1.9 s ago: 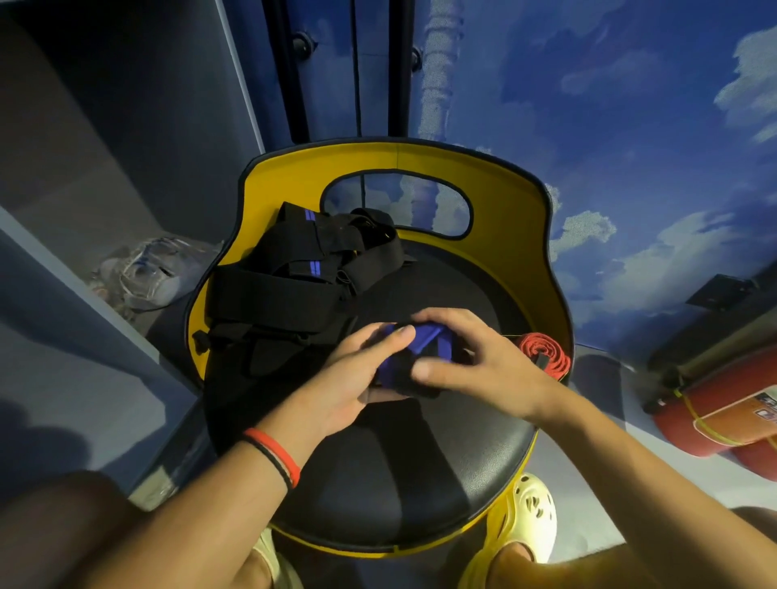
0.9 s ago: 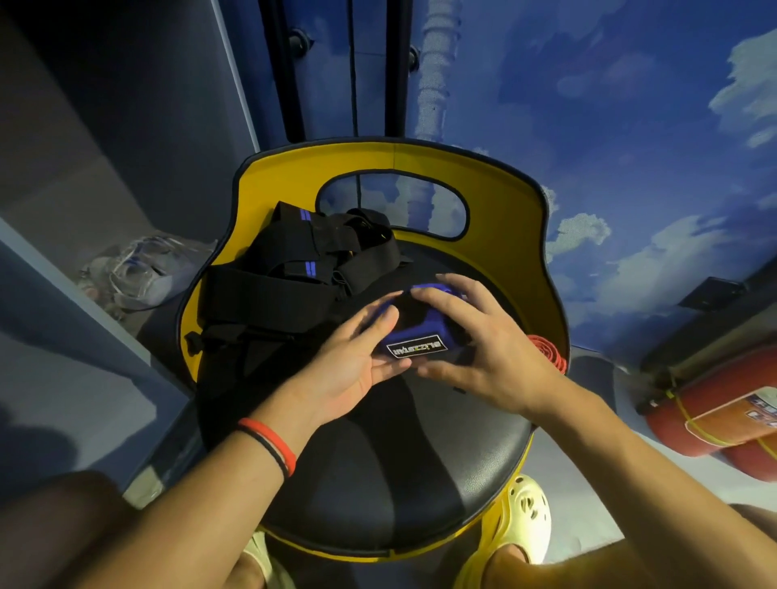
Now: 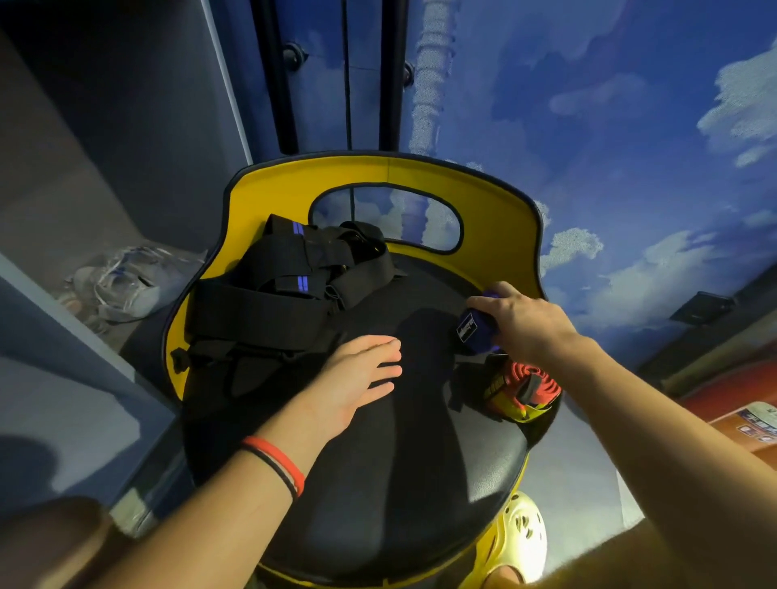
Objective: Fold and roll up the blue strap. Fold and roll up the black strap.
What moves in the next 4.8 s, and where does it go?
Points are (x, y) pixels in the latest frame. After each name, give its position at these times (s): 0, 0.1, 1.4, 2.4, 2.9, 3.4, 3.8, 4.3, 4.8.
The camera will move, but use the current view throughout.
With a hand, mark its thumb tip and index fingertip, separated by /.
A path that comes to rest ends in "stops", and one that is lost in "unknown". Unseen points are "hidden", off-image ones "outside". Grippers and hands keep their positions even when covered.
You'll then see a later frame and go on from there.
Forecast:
blue wrist strap: (481, 325) (488, 329) (520, 326) stops
black Blizzstar strap: (255, 317) (255, 317) (255, 317) (307, 336) (361, 336) (361, 362) (405, 413) (408, 395) (406, 404)
left hand: (397, 342)/(399, 339) (401, 344)/(405, 340) (375, 326)/(378, 322) (318, 316)/(329, 307) (337, 310)/(331, 325) (315, 333)/(342, 328) (369, 394)/(414, 398) (377, 332)/(394, 330) (380, 350)/(412, 312)
right hand: (494, 338)/(466, 295) (504, 339)/(473, 297) (404, 342)/(398, 308) (351, 348)/(346, 270) (410, 349)/(404, 322) (420, 393)/(429, 394) (403, 311)/(401, 343) (399, 330)/(386, 320) (424, 327)/(440, 273)

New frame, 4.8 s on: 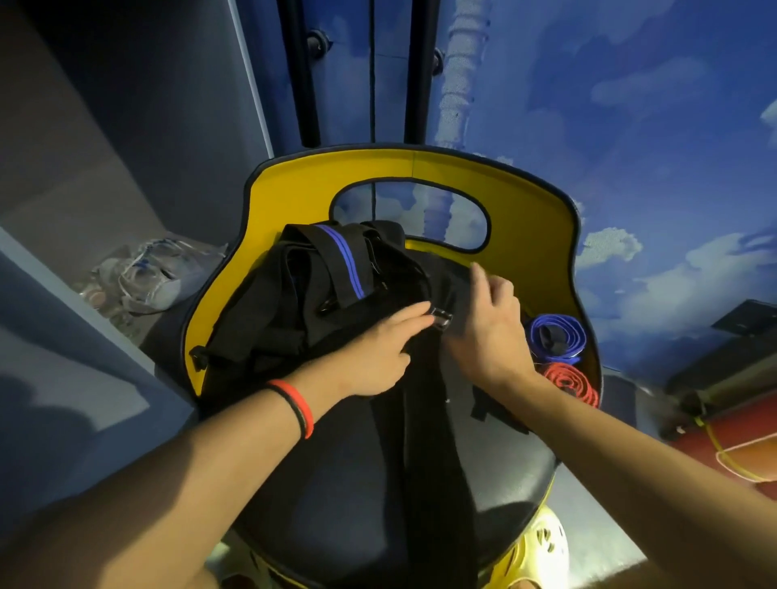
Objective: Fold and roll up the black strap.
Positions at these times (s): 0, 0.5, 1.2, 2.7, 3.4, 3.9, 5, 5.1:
black Blizzstar strap: (427, 413) (430, 435) (451, 421) (452, 413) stops
black Xueying strap: hidden hidden (379, 267) (383, 317) (378, 385) (367, 379) (304, 378) (305, 375)
black strap with blue stripes: (340, 261) (340, 261) (317, 253) (328, 251) stops
left hand: (401, 354)/(435, 315) (365, 364)/(417, 317) (312, 330)/(315, 268) (391, 282)/(380, 287) (364, 395)/(394, 363) (341, 329)/(370, 301) (301, 276)/(299, 241) (310, 267)/(316, 243)
right hand: (448, 332)/(468, 275) (421, 410)/(410, 361) (436, 377)/(457, 340) (403, 341)/(399, 346) (415, 309)/(421, 314) (407, 330)/(406, 321) (360, 361)/(361, 345) (367, 349)/(370, 336)

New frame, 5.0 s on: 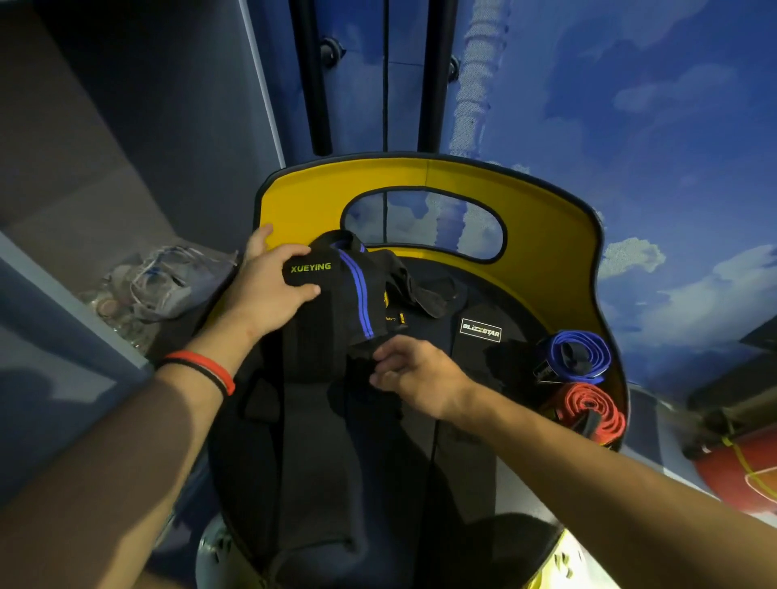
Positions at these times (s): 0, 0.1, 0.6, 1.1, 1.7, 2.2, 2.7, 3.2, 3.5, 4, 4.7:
black Blizzstar strap: hidden hidden hidden hidden (376, 296) (376, 296) (376, 296) (376, 296) (376, 296) (382, 293) (387, 275)
black Xueying strap: (415, 291) (415, 291) (415, 291) (421, 282) (424, 269) (434, 273) (414, 248) (318, 273) (321, 260) (285, 264) (285, 264)
black strap with blue stripes: (356, 291) (356, 291) (331, 278) (352, 309) (294, 262) (288, 291) stops
left hand: (313, 289)/(310, 253) (322, 279)/(328, 255) (321, 328)/(337, 274) (330, 327)/(354, 298) (270, 282)/(289, 261) (381, 313)/(376, 263) (395, 327)/(405, 248) (307, 287)/(301, 276) (338, 291)/(352, 270) (369, 274)/(377, 271) (370, 266)/(365, 283)
right hand: (372, 379)/(374, 361) (380, 365)/(383, 351) (402, 358)/(406, 349) (409, 314)/(434, 266) (476, 265)/(467, 265) (459, 263)/(438, 264) (412, 280)/(385, 269) (432, 355)/(424, 315) (426, 348)/(419, 304) (408, 330)/(398, 276) (471, 269)/(459, 279)

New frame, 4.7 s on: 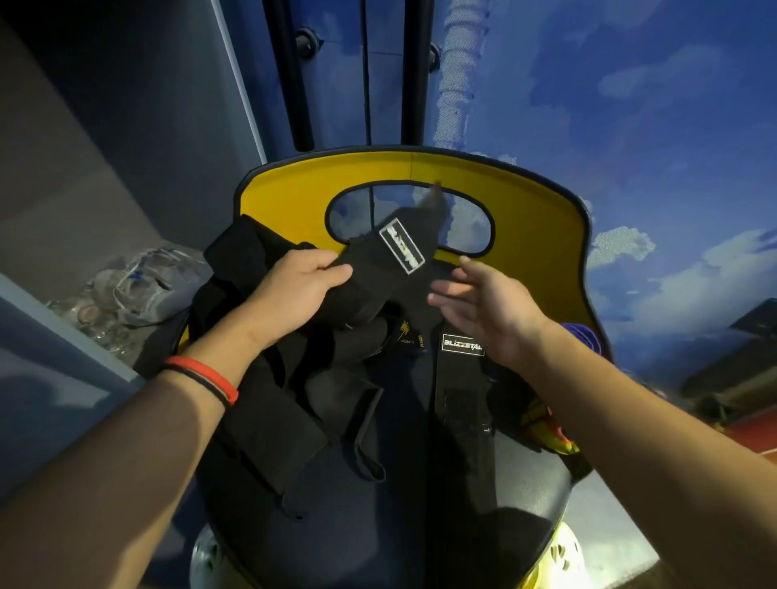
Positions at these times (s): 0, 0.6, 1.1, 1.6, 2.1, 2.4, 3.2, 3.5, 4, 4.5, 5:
black Blizzstar strap: (463, 443) (463, 443) (463, 443) (463, 443) (463, 443) (463, 443) (458, 456) (456, 432) (461, 379) (438, 378) (439, 382)
black Blizzstar strap: (370, 273) (385, 284) (407, 303) (472, 314) (450, 390) (452, 391) (390, 344) (390, 342) (383, 366) (380, 409) (383, 418)
left hand: (352, 264)/(349, 282) (365, 338)/(368, 317) (412, 295)/(417, 258) (382, 396)/(379, 381) (352, 366)/(345, 337) (371, 366)/(363, 339) (372, 275)/(372, 268) (371, 286)/(361, 235) (368, 267)/(385, 240) (396, 291)/(394, 242) (402, 282)/(397, 240)
right hand: (456, 264)/(446, 275) (455, 248)/(444, 254) (436, 262)/(427, 254) (490, 268)/(487, 238) (445, 394)/(460, 376) (430, 359)/(476, 327) (417, 354)/(417, 343) (438, 311)/(438, 302) (477, 248)/(465, 234) (445, 251)/(441, 247) (443, 252)/(451, 240)

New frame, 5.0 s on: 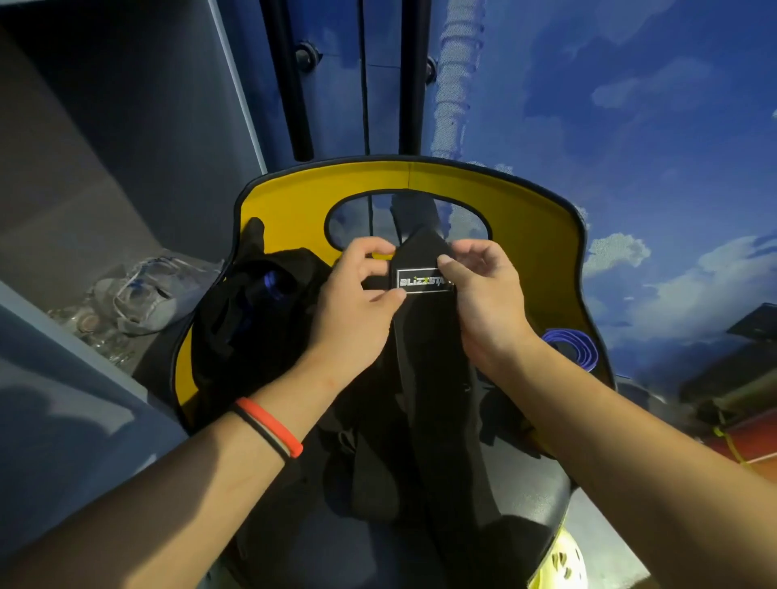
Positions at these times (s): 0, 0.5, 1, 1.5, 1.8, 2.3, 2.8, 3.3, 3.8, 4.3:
black Blizzstar strap: (437, 389) (440, 369) (418, 346) (386, 322) (404, 341) (441, 375) (452, 365) (429, 336) (443, 382) (434, 389)
black Blizzstar strap: (382, 425) (394, 466) (406, 443) (387, 328) (404, 347) (442, 375) (450, 359) (427, 330) (442, 376) (433, 384)
left hand: (400, 290)/(395, 249) (395, 282)/(393, 233) (362, 261)/(344, 188) (329, 247)/(299, 180) (356, 273)/(338, 203) (438, 281)/(444, 238) (416, 290)/(421, 265) (390, 295)/(395, 240) (417, 345)/(429, 297) (425, 354)/(417, 351)
right hand: (440, 260)/(449, 248) (433, 286)/(423, 277) (432, 353)/(443, 327) (435, 352)/(424, 345) (449, 391)/(438, 355) (421, 293)/(443, 272) (455, 267)/(440, 263) (448, 333)/(448, 332) (446, 345)/(464, 337) (430, 393)/(442, 370)

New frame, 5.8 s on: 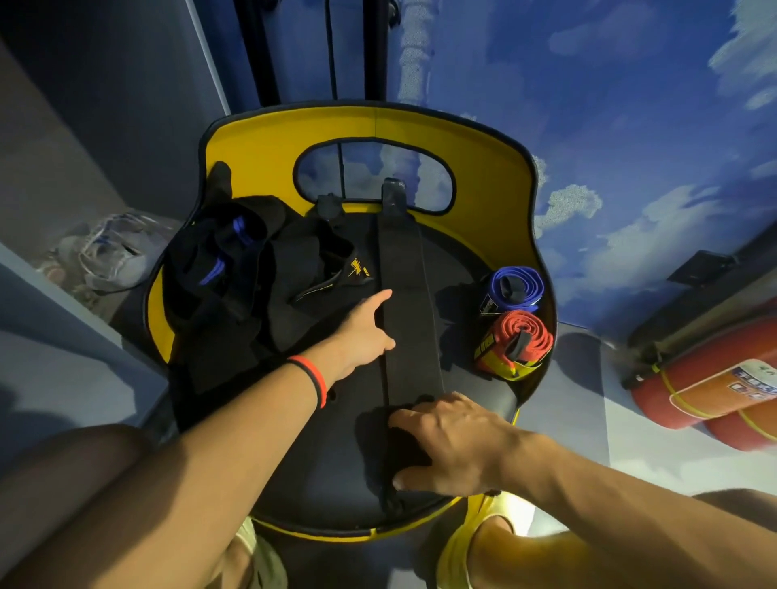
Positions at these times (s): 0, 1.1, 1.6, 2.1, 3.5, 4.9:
black Blizzstar strap: (409, 334) (408, 333) (408, 334) (409, 329) (407, 318) (405, 317)
black Blizzstar strap: (409, 330) (408, 329) (408, 330) (409, 327) (407, 315) (405, 313)
left hand: (389, 345)/(390, 288) (405, 455)/(401, 437) (398, 440)/(399, 443) (412, 436)/(403, 414) (404, 390)/(396, 374) (396, 385)/(389, 365)
right hand: (397, 477)/(393, 422) (415, 458)/(409, 434) (432, 463)/(423, 445) (429, 424)/(424, 417) (429, 419)/(426, 382) (425, 420)/(420, 376)

